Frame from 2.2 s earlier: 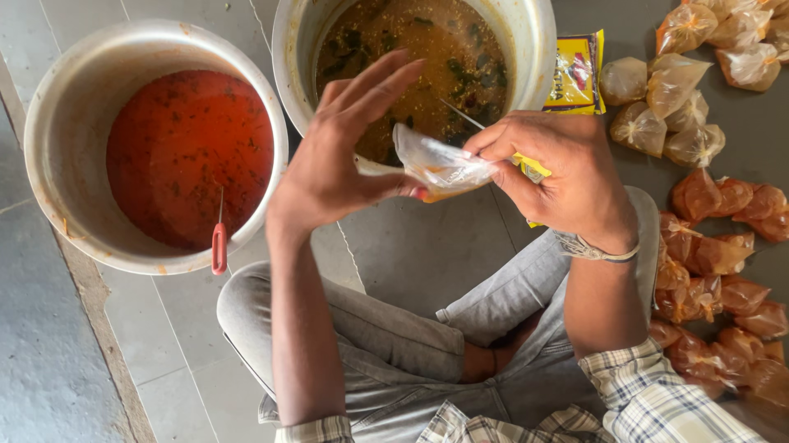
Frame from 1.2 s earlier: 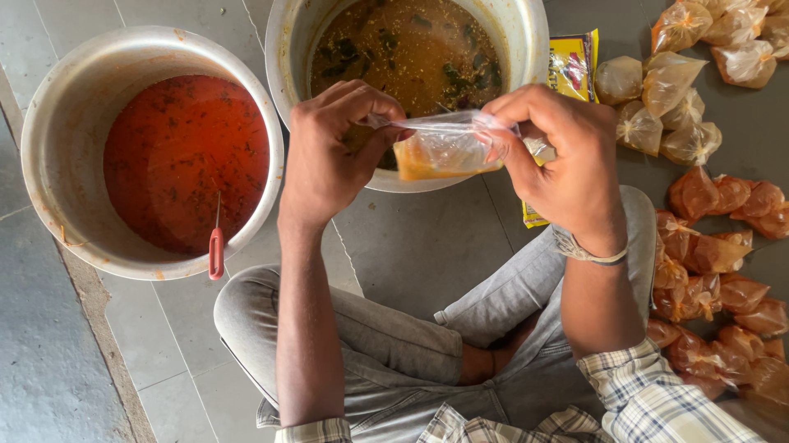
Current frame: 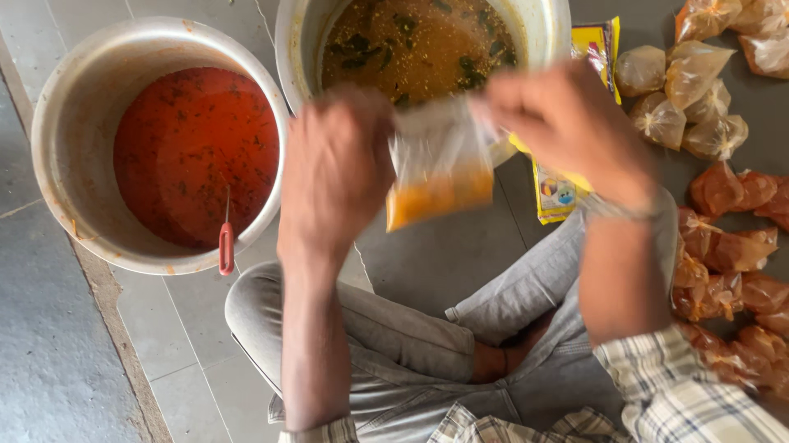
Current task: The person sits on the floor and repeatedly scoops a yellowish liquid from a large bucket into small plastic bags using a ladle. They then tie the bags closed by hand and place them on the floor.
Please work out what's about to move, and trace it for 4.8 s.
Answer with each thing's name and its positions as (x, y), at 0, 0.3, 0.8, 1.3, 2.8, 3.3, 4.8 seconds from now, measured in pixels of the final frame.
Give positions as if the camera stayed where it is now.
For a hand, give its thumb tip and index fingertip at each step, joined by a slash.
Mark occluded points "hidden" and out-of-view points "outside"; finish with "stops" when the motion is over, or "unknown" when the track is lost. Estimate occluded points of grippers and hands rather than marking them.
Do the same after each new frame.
small clear bag of yellow liquid: (439, 166) (434, 74) (434, 173) (468, 125) (415, 164) (421, 158) (440, 159)
left hand: (368, 102)/(391, 124) (375, 138)/(386, 124) (384, 146)/(384, 143) (386, 175)/(389, 173) (415, 126)/(420, 131) (394, 144)/(396, 139) (433, 141)/(421, 104)
right hand: (466, 112)/(485, 136) (497, 112)/(489, 119) (486, 162)/(494, 157) (582, 171)/(557, 162) (453, 165)/(457, 161) (453, 150)/(463, 124) (460, 125)/(469, 109)

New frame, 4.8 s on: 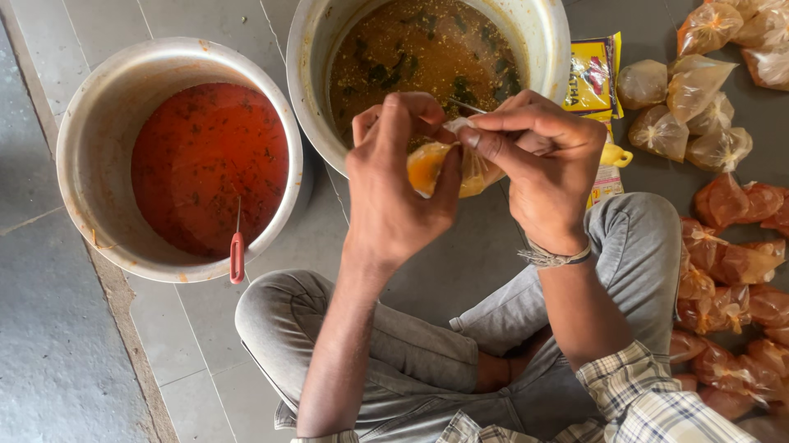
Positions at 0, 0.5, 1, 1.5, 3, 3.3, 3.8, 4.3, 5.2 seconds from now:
small clear bag of yellow liquid: (451, 169) (478, 173) (452, 161) (475, 157) (435, 99) (432, 96) (439, 154) (420, 173) (425, 164)
left hand: (445, 151)/(434, 115) (460, 157)/(450, 117) (457, 146)/(437, 98) (448, 136)/(447, 113) (448, 131)/(425, 133) (452, 133)/(441, 148) (430, 143)/(416, 152) (421, 160)/(408, 138) (406, 154)/(400, 143)
right hand: (472, 136)/(481, 121) (489, 149)/(475, 144) (474, 129)/(484, 111) (476, 134)/(469, 119) (482, 134)/(463, 123) (474, 141)/(463, 118) (469, 152)/(457, 147) (442, 165)/(446, 163) (446, 188)/(450, 184)

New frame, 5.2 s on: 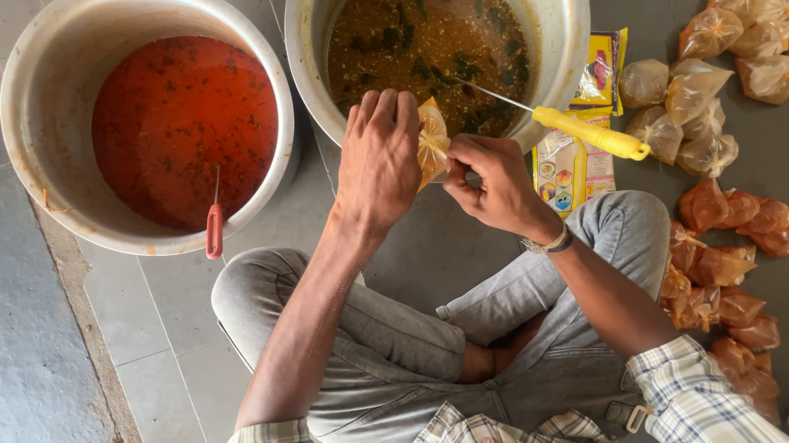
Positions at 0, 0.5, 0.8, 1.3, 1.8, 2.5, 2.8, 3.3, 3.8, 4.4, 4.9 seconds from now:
small clear bag of yellow liquid: (430, 143) (431, 144) (428, 159) (432, 166) (441, 177) (441, 177) (446, 175) (448, 177) (443, 174) (446, 171) (463, 157)
left hand: (411, 130)/(406, 118) (414, 126)/(405, 122) (414, 129)/(399, 129) (433, 144)/(417, 147) (436, 143)/(444, 136) (425, 151)/(434, 134) (432, 150)/(430, 82) (442, 144)/(436, 77) (429, 155)/(434, 114) (440, 161)/(440, 143) (468, 168)/(467, 163)
right hand: (450, 170)/(455, 165) (453, 178)/(456, 171) (459, 182)/(466, 179) (449, 157)/(449, 160) (448, 158)/(459, 150) (452, 158)/(457, 137) (446, 161)/(445, 154) (457, 155)/(457, 150) (449, 153)/(463, 141) (449, 160)/(447, 146) (497, 175)/(484, 171)

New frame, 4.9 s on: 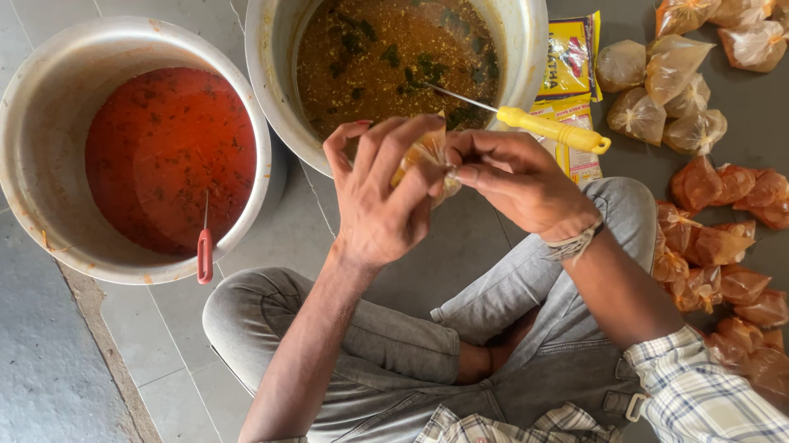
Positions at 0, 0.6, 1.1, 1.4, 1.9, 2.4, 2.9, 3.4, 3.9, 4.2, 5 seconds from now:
small clear bag of yellow liquid: (428, 160) (422, 153) (422, 172) (423, 170) (451, 180) (627, 125) (709, 100) stops
empty clear plastic bag: hidden hidden hidden hidden hidden hidden hidden hidden (682, 70) (517, 119) (435, 125)
left hand: (434, 171)/(429, 166) (447, 176)/(436, 157) (420, 166)/(400, 161) (409, 169)/(394, 163) (401, 172)/(394, 161) (352, 118)/(346, 126) (366, 120)/(358, 125) (371, 122)/(359, 134) (449, 178)/(425, 134) (494, 214)/(449, 128) (375, 124)/(392, 122)
right hand: (465, 175)/(453, 171) (452, 160)/(433, 154) (434, 164)/(427, 156) (445, 158)/(433, 151) (394, 216)/(406, 136) unknown

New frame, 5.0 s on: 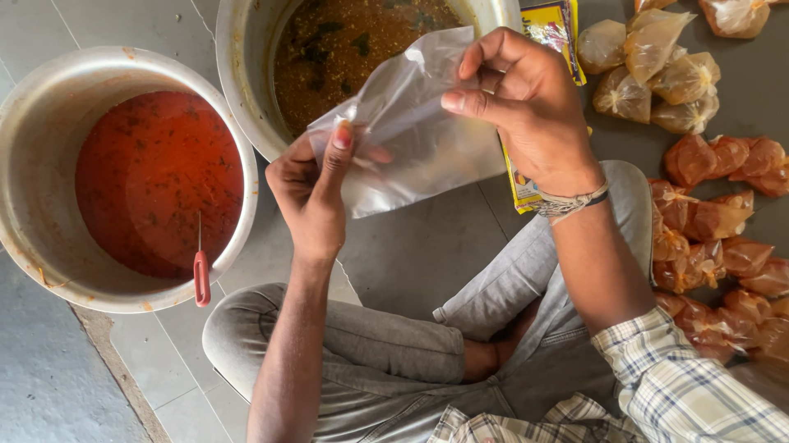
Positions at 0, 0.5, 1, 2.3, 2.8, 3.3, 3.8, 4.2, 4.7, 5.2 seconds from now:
empty clear plastic bag: (407, 129) (387, 102) (409, 106) (417, 106) (411, 128) (390, 142) (418, 126) (419, 152) (412, 127) (376, 131)
left hand: (347, 134)/(364, 130) (324, 118)/(324, 104) (396, 150)/(368, 145) (372, 158)/(381, 155) (356, 165)/(353, 122) (377, 154)/(355, 124) (399, 174)/(414, 151) (373, 183)/(400, 137) (390, 175)/(389, 145) (351, 165)/(358, 132)
right hand: (453, 101)/(471, 68) (472, 92)/(478, 29) (409, 147)/(442, 47) (479, 79)/(461, 73) (478, 99)/(460, 82) (414, 123)/(410, 106) (451, 94)/(442, 80) (443, 131)/(436, 118) (455, 135)/(455, 93) (414, 140)/(437, 80)

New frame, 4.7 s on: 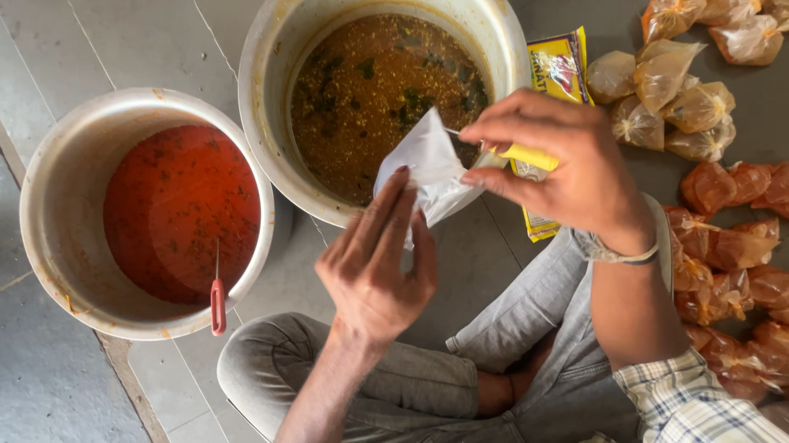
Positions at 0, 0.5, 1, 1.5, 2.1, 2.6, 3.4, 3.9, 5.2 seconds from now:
empty clear plastic bag: (427, 170) (392, 172) (417, 174) (416, 185) (331, 153) (288, 158) (284, 150) (280, 148) (289, 152)
yellow-handled ladle: (518, 153) (518, 153) (518, 153) (505, 149) (496, 147) (483, 121) (422, 113) (426, 161) (455, 94)
left hand: (405, 215)/(404, 187) (367, 204)/(374, 173) (389, 224)/(396, 171) (385, 212)/(388, 187) (297, 186)/(298, 146) (268, 190)/(256, 146) (262, 194)/(256, 136) (258, 193)/(256, 140) (263, 179)/(257, 141)
right hand: (470, 177)/(470, 138) (428, 181)/(452, 125) (444, 162)/(446, 122) (450, 179)/(445, 143) (491, 159)/(525, 148) (498, 131)/(506, 115) (450, 119)/(461, 117) (439, 154)/(476, 151) (483, 93)/(481, 78)

